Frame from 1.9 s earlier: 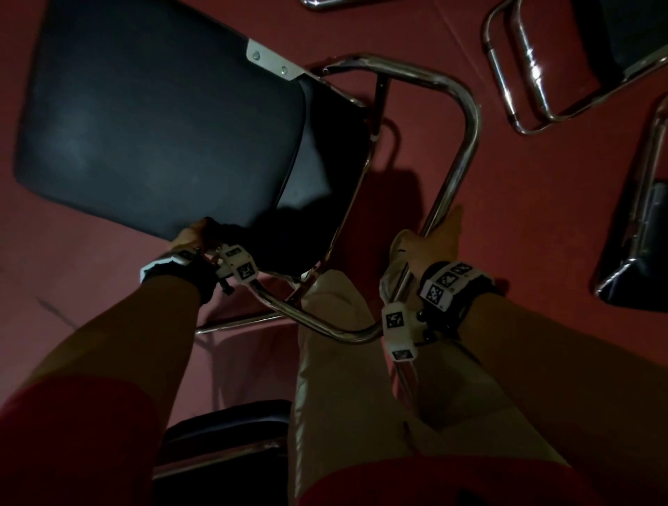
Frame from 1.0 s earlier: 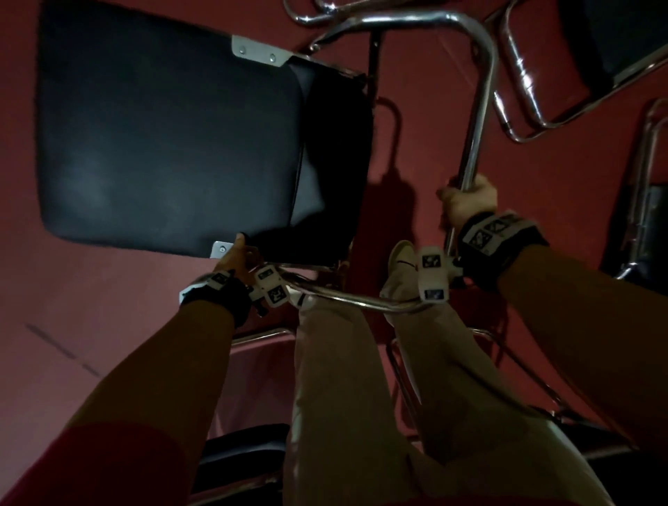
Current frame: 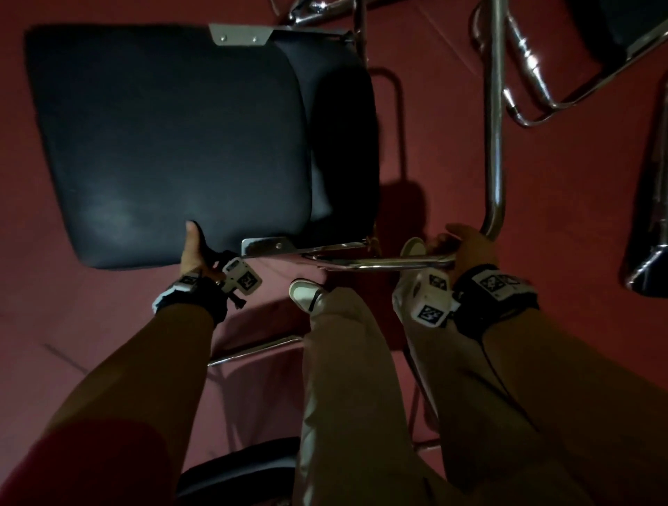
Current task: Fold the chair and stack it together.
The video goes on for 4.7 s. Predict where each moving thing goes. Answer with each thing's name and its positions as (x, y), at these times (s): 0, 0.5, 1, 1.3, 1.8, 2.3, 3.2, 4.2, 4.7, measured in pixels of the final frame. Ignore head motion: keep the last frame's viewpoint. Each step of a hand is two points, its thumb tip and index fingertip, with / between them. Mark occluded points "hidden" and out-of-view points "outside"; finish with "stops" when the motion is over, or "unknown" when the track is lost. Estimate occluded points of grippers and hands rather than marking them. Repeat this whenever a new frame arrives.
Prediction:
black folding chair with taped chrome legs: (287, 146) (297, 148) (356, 130) (447, 75) (581, 39) outside outside outside outside
left hand: (196, 217)/(224, 231) (195, 214)/(218, 226) (242, 194)/(259, 200) (350, 114)/(337, 124) (527, 69)/(435, 64) (654, 35)/(543, 6) outside outside outside
right hand: (442, 232)/(447, 238) (450, 231)/(447, 231) (515, 222)/(512, 226) (559, 217)/(555, 225) (625, 231)/(618, 233) outside outside outside outside

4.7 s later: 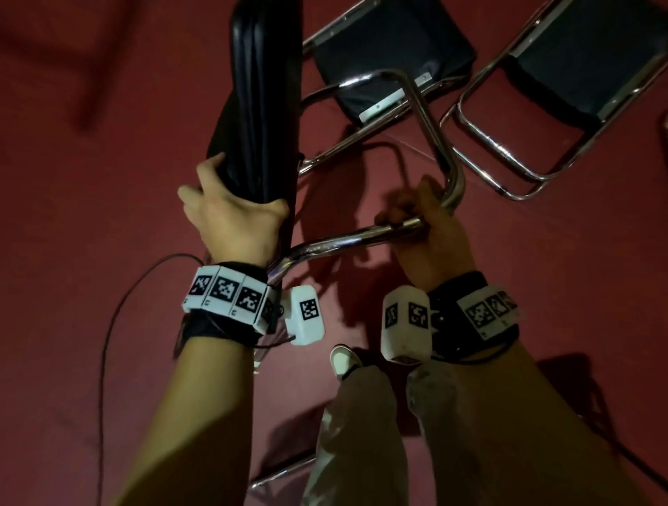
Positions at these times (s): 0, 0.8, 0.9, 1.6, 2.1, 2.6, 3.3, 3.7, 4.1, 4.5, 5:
black folding chair with taped chrome legs: (277, 172) (406, 202) (413, 204) (451, 236) (456, 232) (444, 246) (432, 259) (427, 277) (413, 280) (389, 258) (384, 258)
left hand: (278, 198)/(224, 159) (423, 232)/(406, 190) (435, 238)/(421, 195) (485, 255)/(481, 228) (499, 243)/(485, 220) (483, 283)/(477, 229) (467, 294)/(460, 254) (466, 334)/(465, 294) (447, 336)/(455, 309) (407, 324)/(418, 301) (400, 329)/(415, 303)
right hand: (414, 182)/(416, 182) (511, 265)/(519, 269) (515, 272)/(524, 276) (530, 291)/(538, 296) (534, 275)/(538, 278) (559, 279)/(522, 275) (536, 273)/(516, 280) (515, 308)/(504, 311) (492, 320)/(485, 329) (450, 310)/(441, 317) (441, 317)/(440, 323)

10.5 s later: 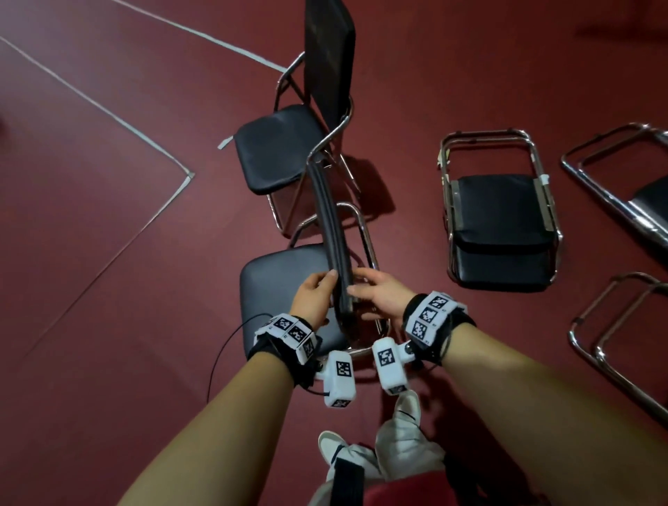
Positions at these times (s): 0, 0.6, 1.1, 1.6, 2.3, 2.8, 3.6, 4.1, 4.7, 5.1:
black padded folding chair with chrome frame: (318, 287) (298, 291) (304, 298) (305, 301) (308, 300) (303, 300) (295, 304) (288, 306) (306, 301) (308, 297)
left hand: (334, 272)/(332, 276) (256, 318)/(240, 302) (199, 347)/(192, 347) (200, 356)/(194, 354) (213, 362)/(207, 363) (244, 357)/(259, 365) (234, 351)/(246, 353) (226, 354)/(238, 357) (229, 343)/(234, 350) (241, 354)/(240, 349)
right hand: (348, 289)/(346, 271) (293, 318)/(294, 305) (280, 359)/(278, 350) (307, 359)/(303, 370) (323, 357)/(321, 360) (336, 350)/(340, 356) (330, 366)/(324, 370) (331, 372)/(323, 382) (342, 396)/(336, 402) (341, 403)/(335, 409)

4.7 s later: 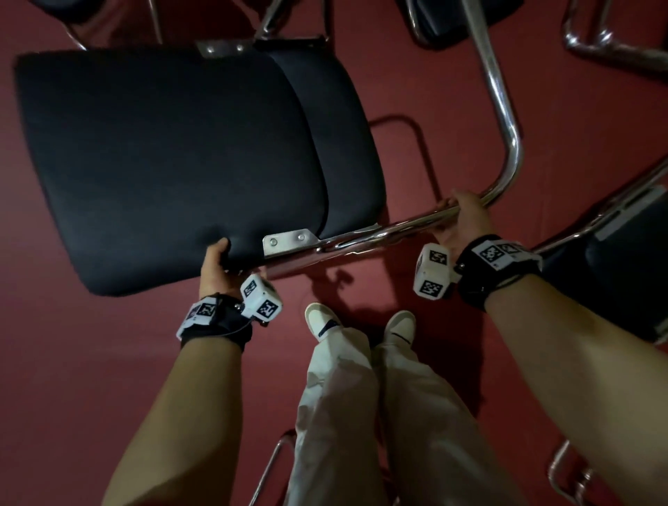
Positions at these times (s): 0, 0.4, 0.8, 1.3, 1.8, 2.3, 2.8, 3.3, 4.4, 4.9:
black padded folding chair with chrome frame: (282, 157) (305, 139) (347, 99) (348, 63) (229, 63) (98, 116) (220, 108) (355, 82) (487, 73) (505, 107)
left hand: (232, 239)/(247, 244) (276, 217)/(259, 228) (329, 170)/(274, 178) (321, 163)/(277, 154) (205, 157)/(184, 153) (104, 208)/(84, 203) (246, 198)/(179, 196) (383, 146)/(290, 134) (486, 132)/(441, 74) (514, 165)/(493, 101)
right hand: (448, 193)/(453, 201) (486, 178)/(493, 185) (516, 182)/(547, 190) (529, 161)/(537, 180) (421, 130)/(439, 161) (319, 136)/(347, 158) (447, 163)/(462, 185) (505, 177)/(528, 192) (572, 138)/(584, 159) (581, 170)/(591, 187)

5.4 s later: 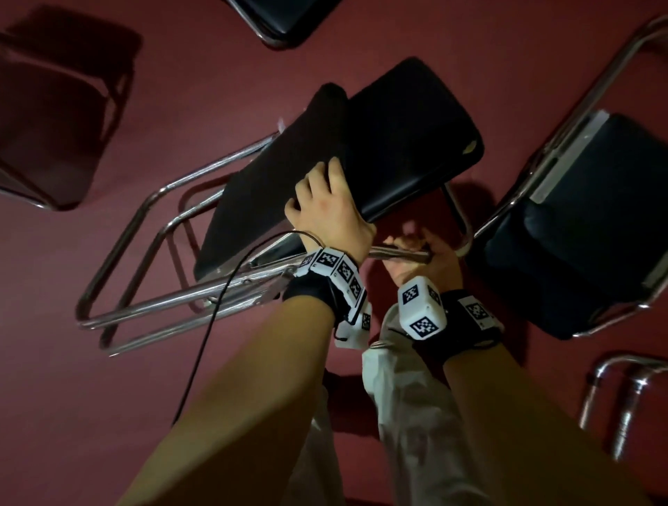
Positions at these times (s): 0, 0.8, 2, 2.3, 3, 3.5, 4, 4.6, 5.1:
black padded folding chair with chrome frame: (297, 193) (329, 212) (311, 251) (314, 258) (323, 281) (323, 280) (304, 298) stops
left hand: (364, 224)/(333, 162) (407, 245)/(382, 188) (326, 325)/(342, 279) (322, 331)/(347, 299) (329, 330)/(347, 311) (336, 347)/(347, 316) (301, 427)/(272, 372) unknown
right hand: (419, 230)/(418, 241) (433, 253)/(423, 261) (428, 295)/(420, 300) (414, 318)/(410, 316) (405, 325)/(398, 327) (403, 339)/(396, 344) (392, 397)/(382, 395) unknown

